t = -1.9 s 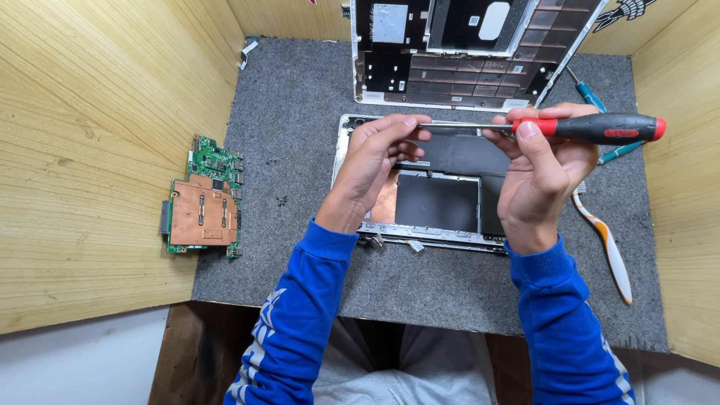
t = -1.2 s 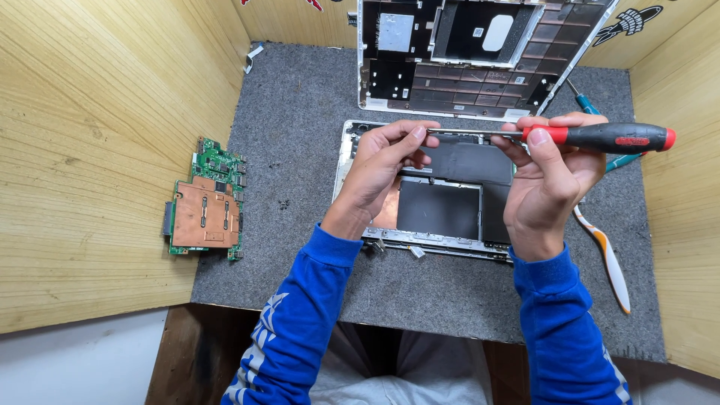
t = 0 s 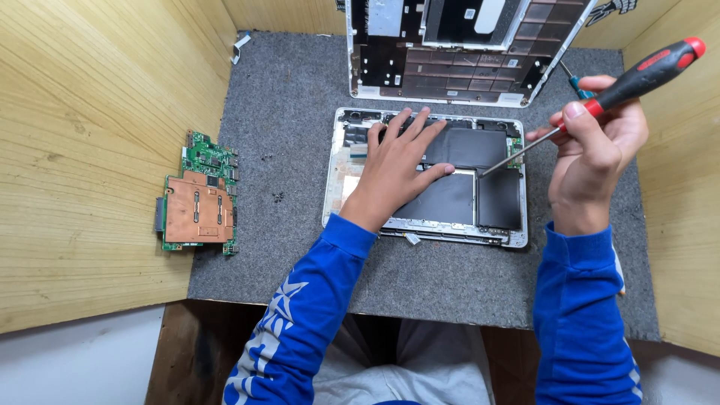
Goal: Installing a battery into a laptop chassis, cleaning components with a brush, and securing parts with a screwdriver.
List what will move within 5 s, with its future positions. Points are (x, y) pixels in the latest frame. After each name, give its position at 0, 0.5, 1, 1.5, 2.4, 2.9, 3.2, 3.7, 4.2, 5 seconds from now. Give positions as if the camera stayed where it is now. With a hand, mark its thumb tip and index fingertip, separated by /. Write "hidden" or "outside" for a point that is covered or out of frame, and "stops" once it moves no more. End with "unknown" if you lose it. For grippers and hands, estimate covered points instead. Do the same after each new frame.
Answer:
large red and black screwdriver: (613, 97) (595, 135) (575, 139) (566, 144) (521, 157) (514, 156) (535, 158) (520, 152) (524, 156) (511, 149)
left hand: (453, 166)/(444, 123) (429, 150)/(429, 122) (464, 192)/(470, 177) (462, 193)/(469, 178) (479, 199)/(480, 198) (481, 198)/(485, 197) (481, 197)/(488, 197) (484, 193)/(486, 200) (488, 189)/(488, 195) (481, 199)/(481, 195)
right hand: (570, 107)/(585, 83) (543, 150)/(560, 125) (524, 149)/(543, 128) (514, 155)/(535, 134) (510, 181)/(494, 152) (499, 186)/(491, 160) (489, 192)/(504, 146) (502, 189)/(484, 163) (521, 186)/(494, 156) (500, 179)/(489, 155)

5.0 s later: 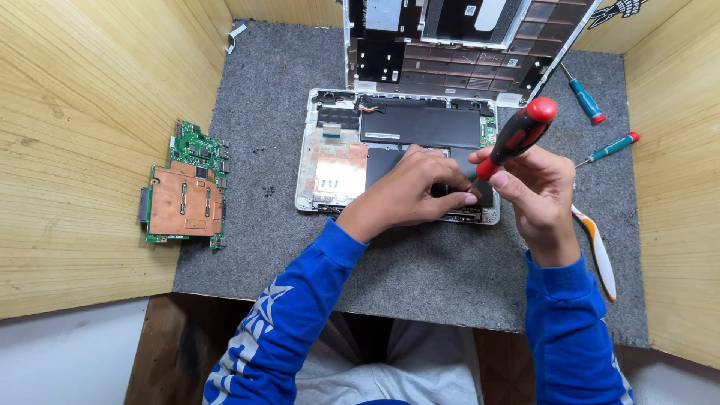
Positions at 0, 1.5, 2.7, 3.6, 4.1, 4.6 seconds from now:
large red and black screwdriver: (505, 151) (623, 138) (607, 141) (522, 156) (502, 157) (401, 203)
left hand: (473, 201)/(473, 197) (254, 153)/(253, 130) (368, 116)/(349, 94) (344, 155)/(343, 151) (339, 169)/(334, 174) (357, 186)/(351, 194)
right hand: (492, 181)/(483, 156) (602, 133)/(605, 129) (582, 136)/(588, 130) (500, 152)/(507, 143) (481, 154)/(488, 147) (389, 201)/(382, 193)

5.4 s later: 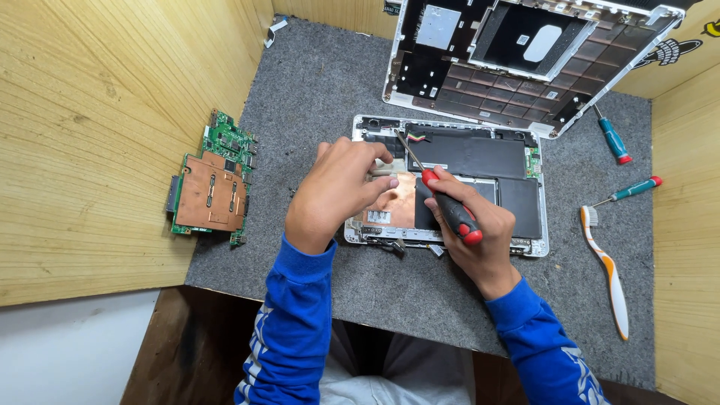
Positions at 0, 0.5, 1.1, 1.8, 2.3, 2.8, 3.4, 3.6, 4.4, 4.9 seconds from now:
large red and black screwdriver: (443, 199) (474, 198) (568, 179) (590, 176) (607, 182) (617, 186) (621, 187) (620, 186) (626, 197) (635, 202)
left hand: (391, 179)/(389, 163) (382, 168)/(387, 159) (442, 146)/(446, 124) (425, 127)/(424, 115) (462, 163)/(469, 145) (467, 165)/(471, 148) (467, 171)/(467, 153) (466, 167)/(469, 151) (465, 165)/(468, 154) (473, 165)/(478, 158)
right hand: (428, 198)/(429, 185) (453, 195)/(463, 182) (557, 174)/(552, 163) (586, 173)/(580, 162) (608, 176)/(603, 167) (618, 178)/(612, 172) (625, 182)/(616, 172) (624, 183)/(618, 172) (627, 195)/(626, 182) (634, 199)/(633, 187)

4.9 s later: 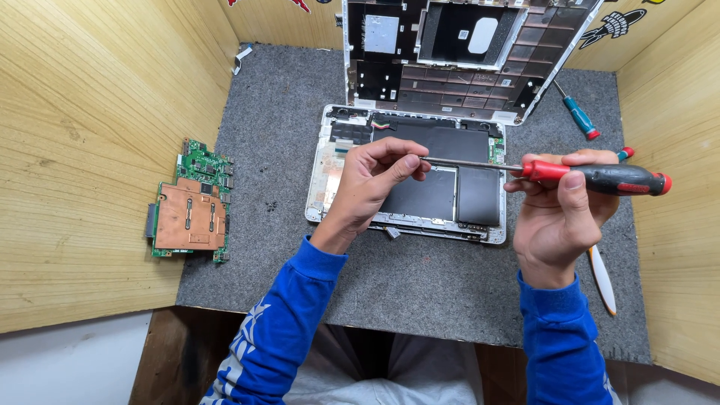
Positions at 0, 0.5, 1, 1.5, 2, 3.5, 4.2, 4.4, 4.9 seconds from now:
large red and black screwdriver: (574, 175) (573, 182) (572, 182) (567, 184) (546, 197) (634, 154) (625, 151) (624, 152) (612, 151)
left hand: (419, 160)/(424, 152) (418, 157)/(425, 151) (414, 153)/(423, 153) (412, 150)/(422, 158) (407, 147)/(415, 156) (421, 191)/(424, 154) stops
right hand: (570, 172)/(572, 161) (562, 179)/(572, 164) (562, 179)/(572, 166) (555, 184)/(566, 169) (527, 197)/(545, 181) (634, 138)/(629, 140) (619, 135)/(620, 138) (617, 135)/(618, 139) (597, 135)/(601, 140)

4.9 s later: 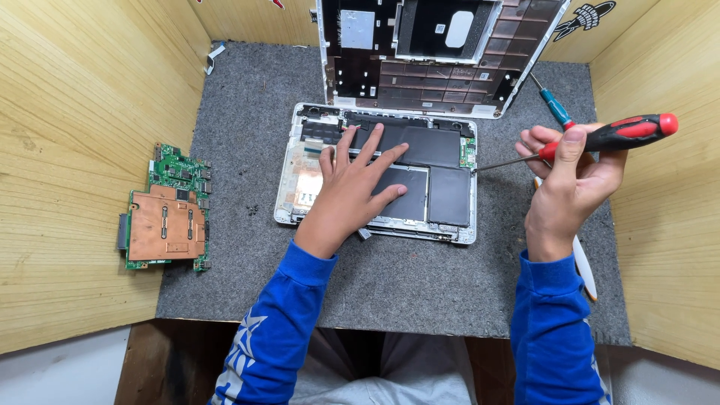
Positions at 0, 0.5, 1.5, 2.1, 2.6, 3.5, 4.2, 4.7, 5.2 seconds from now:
large red and black screwdriver: (589, 142) (584, 147) (564, 154) (552, 156) (558, 156) (551, 160) (539, 157) (555, 154) (553, 157)
left hand: (404, 187)/(406, 147) (437, 188)/(428, 164) (426, 179)/(425, 182) (419, 181)/(421, 180) (419, 180)/(420, 181) (417, 181)/(419, 181) (414, 185)/(416, 183) (419, 183)/(421, 178) (416, 179)/(416, 181)
right hand: (575, 126)/(578, 131) (589, 131)/(580, 134) (566, 143)/(558, 139) (548, 149)/(544, 142) (556, 148)/(552, 140) (541, 153)/(544, 143) (520, 153)/(522, 142) (542, 148)/(543, 142) (540, 149)/(539, 143)

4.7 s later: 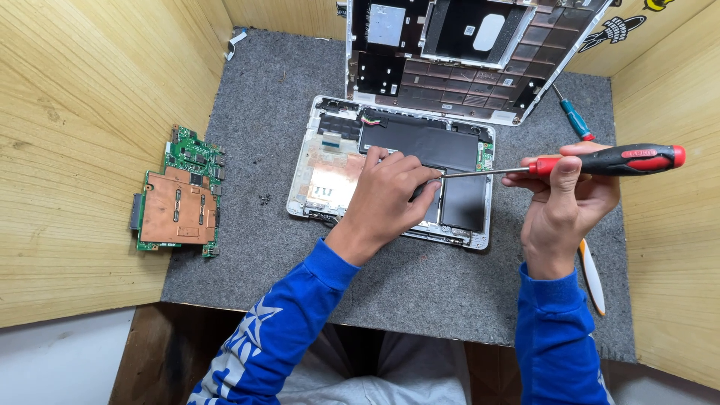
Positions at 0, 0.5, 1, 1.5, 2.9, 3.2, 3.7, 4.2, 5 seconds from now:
large red and black screwdriver: (583, 164) (581, 166) (581, 167) (570, 168) (598, 162) (596, 163) (595, 165) (582, 156) (582, 124)
left hand: (437, 184)/(439, 179) (435, 180)/(435, 182) (434, 180)/(434, 181) (431, 179)/(429, 179) (450, 211)/(458, 190) (450, 210)/(458, 189) (450, 210)/(458, 191) (453, 207)/(457, 189) (519, 166)/(527, 161)
right hand: (571, 157)/(569, 151) (569, 158)/(566, 152) (567, 160)/(567, 155) (548, 158)/(552, 157) (575, 145)/(591, 150) (569, 143)/(586, 151) (568, 147)/(585, 152) (554, 140)/(569, 153) (562, 132)/(564, 89)

